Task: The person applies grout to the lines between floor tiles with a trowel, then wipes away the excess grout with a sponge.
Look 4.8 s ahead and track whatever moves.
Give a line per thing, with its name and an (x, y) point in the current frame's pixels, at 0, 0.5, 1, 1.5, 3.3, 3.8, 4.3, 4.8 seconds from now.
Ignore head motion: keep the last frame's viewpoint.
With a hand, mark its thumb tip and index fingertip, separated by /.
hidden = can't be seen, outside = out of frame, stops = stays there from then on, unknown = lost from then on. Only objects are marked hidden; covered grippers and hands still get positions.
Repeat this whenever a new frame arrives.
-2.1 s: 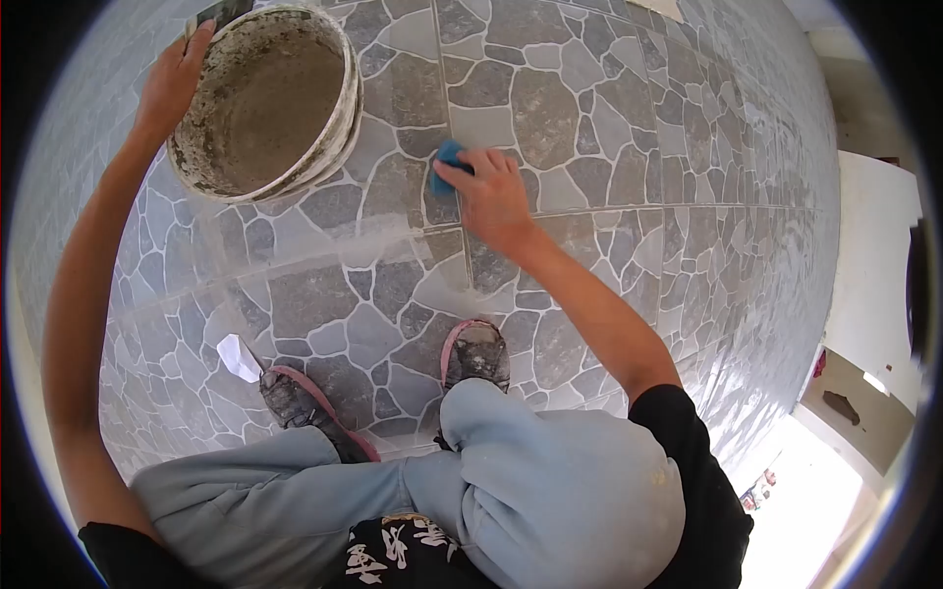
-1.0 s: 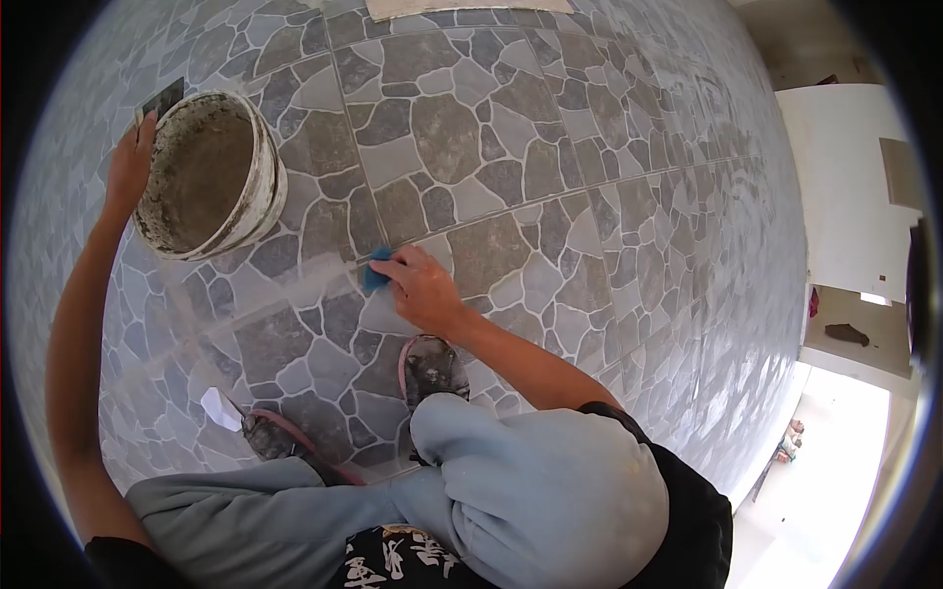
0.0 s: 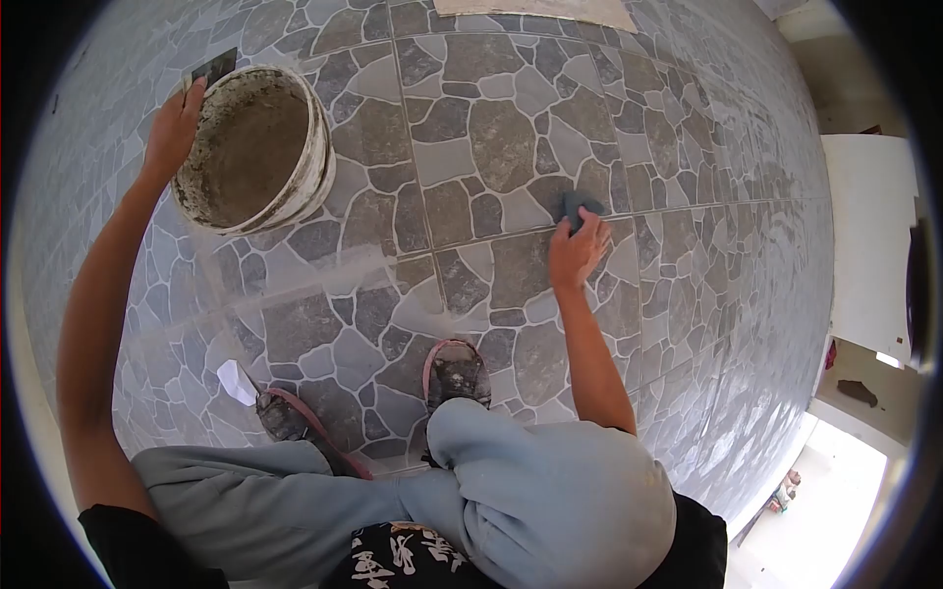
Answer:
blue sponge: (578, 211) (657, 203) (523, 156) (457, 115) (468, 306) (475, 330) (489, 373) (518, 464)
flat metal trowel: (212, 69) (214, 70) (213, 71) (211, 73) hidden hidden hidden (152, 200)
white grout bucket: (253, 150) (253, 150) (253, 150) (253, 150) (253, 150) (223, 194) (198, 239) (178, 283)
right hand: (564, 227)/(580, 215) (641, 203)/(660, 198) (539, 183)/(532, 159) (487, 133)/(468, 110) (503, 298)/(474, 289) unknown

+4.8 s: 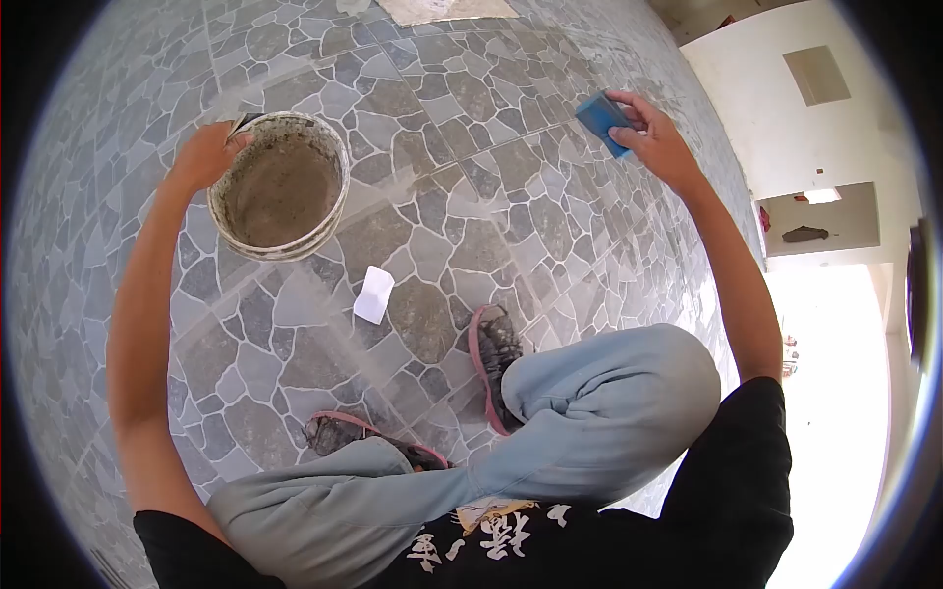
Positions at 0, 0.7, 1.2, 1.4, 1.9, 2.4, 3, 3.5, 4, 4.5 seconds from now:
blue sponge: (606, 122) (535, 283) (520, 264) (530, 283) (509, 245) (481, 187) (521, 263) (517, 265) (584, 262) (624, 235)
flat metal trowel: (245, 122) (226, 119) (203, 129) (203, 128) (117, 163) (51, 245) (78, 399) (84, 337) (73, 363) (76, 364)
left hand: (247, 133)/(231, 139) (218, 131)/(206, 143) (198, 139)/(183, 148) (198, 138)/(186, 151) (103, 155)/(104, 168) (38, 211)/(47, 210) (64, 344)/(60, 361) (84, 280)/(78, 296) (74, 302)/(70, 319) (78, 310)/(73, 325)
right hand: (610, 133)/(605, 99) (544, 290)/(535, 275) (527, 274)/(521, 261) (540, 290)/(531, 279) (520, 261)/(511, 248) (491, 203)/(486, 192) (530, 272)/(520, 260) (522, 281)/(515, 265) (584, 275)/(588, 263) (617, 243)/(622, 236)

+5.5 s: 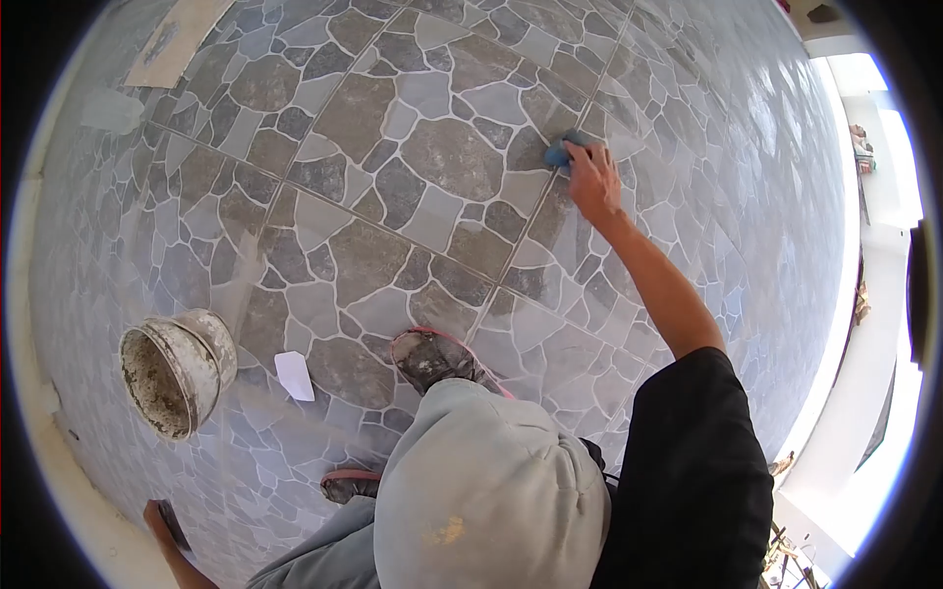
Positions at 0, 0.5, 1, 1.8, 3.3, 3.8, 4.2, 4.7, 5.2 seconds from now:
blue sponge: (564, 150) (403, 231) (312, 189) (295, 211) (227, 431) (246, 484) (254, 453) stops
flat metal trowel: (172, 524) (168, 529) (155, 518) (149, 435) (90, 472) (254, 395) (260, 402) (200, 426) (203, 456)
white grout bucket: (175, 373) (175, 373) (175, 373) (175, 373) (128, 401) stops
white piece of paper: (295, 375) (295, 375) (295, 375) (295, 375) (295, 375) (302, 382) (313, 373) (257, 418) (277, 446)
left hand: (151, 497)/(158, 510) (142, 499)/(151, 508) (130, 485)/(135, 487) (133, 396)/(144, 370) (70, 435)/(76, 426) (283, 411)/(281, 367) (291, 400)/(293, 384) (240, 441)/(242, 431) (261, 482)/(259, 472)
right hand: (574, 169)/(567, 149) (433, 230)/(406, 222) (317, 194)/(304, 172) (291, 223)/(281, 209) (209, 447)/(211, 425) (231, 501)/(237, 488) (246, 475)/(247, 446) (251, 476)/(268, 449) (265, 478)/(267, 471)

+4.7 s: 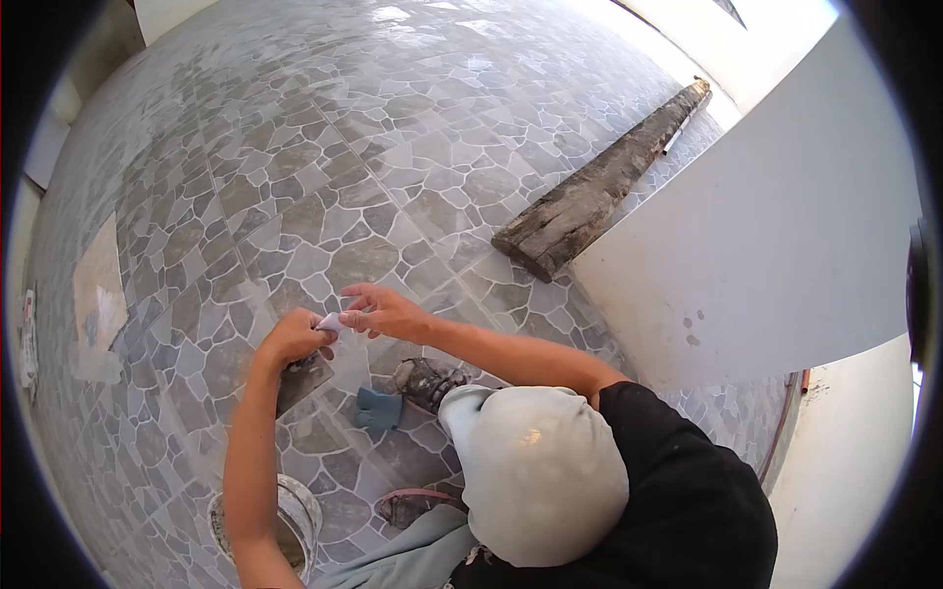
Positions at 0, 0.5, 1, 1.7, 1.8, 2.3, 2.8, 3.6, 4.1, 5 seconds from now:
flat metal trowel: (301, 381) (321, 395) (236, 426) (320, 382) (317, 382) (311, 387) (320, 390) (319, 400) (328, 400) (234, 384)
white piece of paper: (330, 322) (359, 320) (402, 262) (337, 287) (335, 286) (331, 297) (331, 307) (332, 316) (358, 287) (538, 252)
left hand: (329, 335)/(329, 339) (366, 330)/(366, 346) (245, 335)/(255, 342) (324, 303)/(321, 302) (317, 303)/(314, 302) (317, 304)/(320, 305) (325, 311)/(326, 308) (332, 320)/(331, 318) (331, 310)/(336, 316) (224, 313)/(231, 313)
right hand: (345, 314)/(346, 305) (361, 316)/(364, 324) (399, 256)/(393, 255) (342, 283)/(334, 277) (337, 285)/(329, 281) (336, 289)/(319, 284) (339, 304)/(339, 304) (335, 309)/(332, 304) (353, 281)/(355, 286) (540, 249)/(537, 249)

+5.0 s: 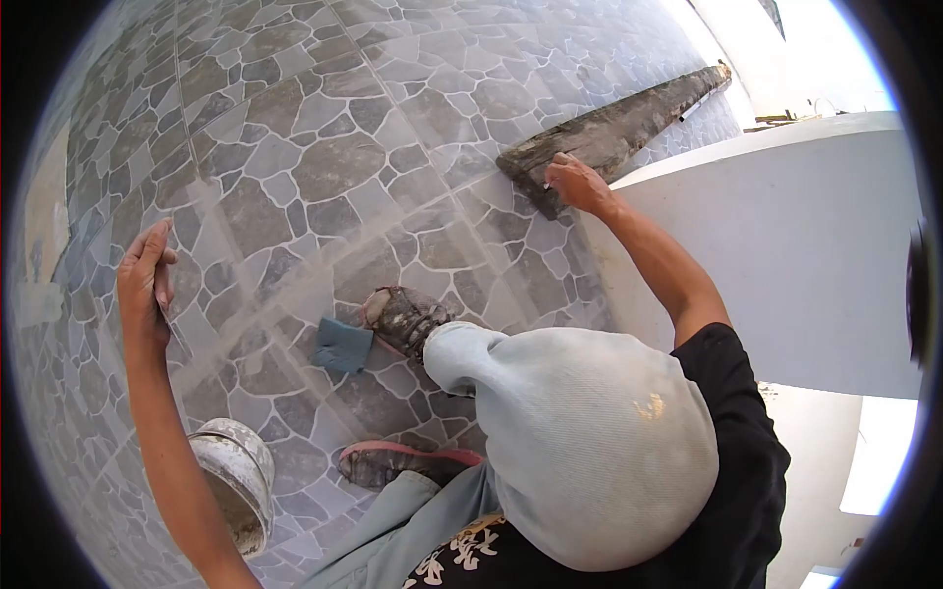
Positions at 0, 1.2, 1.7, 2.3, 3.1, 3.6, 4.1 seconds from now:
flat metal trowel: (169, 324) (149, 326) (146, 317) (149, 325) (150, 327) stops
white piece of paper: (548, 184) (559, 154) (557, 154) (583, 177) (570, 178) hidden hidden
left hand: (157, 228)/(168, 227) (135, 241)/(146, 238) (135, 243)/(144, 240) (134, 243)/(141, 238) (132, 248)/(139, 244) stops
right hand: (555, 182)/(551, 181) (567, 154)/(559, 152) (567, 151)/(560, 150) (591, 174)/(585, 171) (577, 177)/(575, 175) stops

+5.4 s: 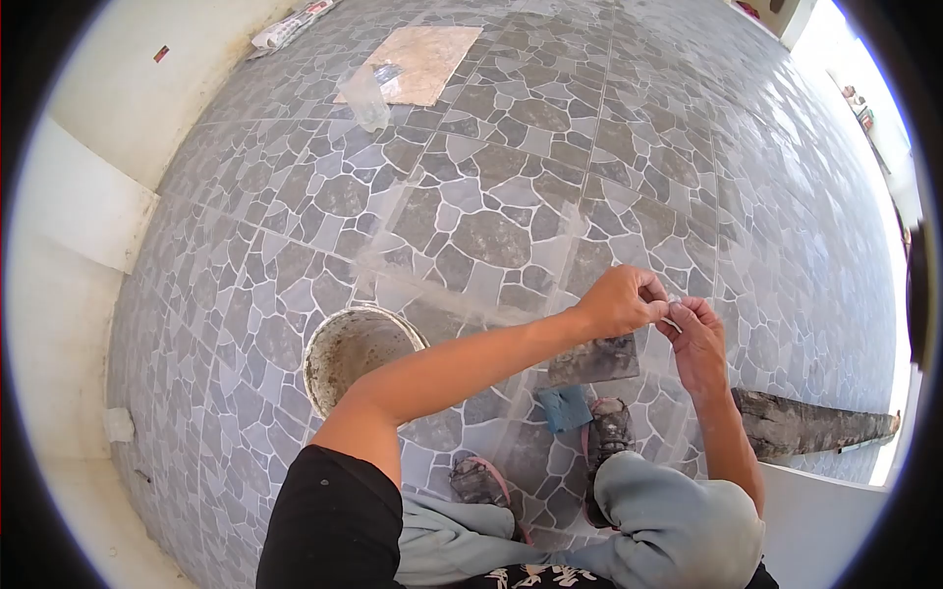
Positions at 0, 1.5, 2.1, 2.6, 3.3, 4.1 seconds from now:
flat metal trowel: (594, 358) (534, 286) (529, 283) (532, 290) (532, 290) (532, 301)
white piece of paper: (667, 312) hidden hidden hidden hidden (758, 436)
left hand: (666, 309)/(660, 303) (595, 226)/(589, 222) (592, 224)/(585, 219) (595, 224)/(588, 220) (597, 226)/(590, 222) (598, 233)/(594, 230)
right hand: (676, 304)/(673, 301) (763, 437)/(762, 434) (760, 442)/(761, 438) (760, 440)/(760, 438) (759, 442)/(758, 439) (762, 437)/(762, 424)

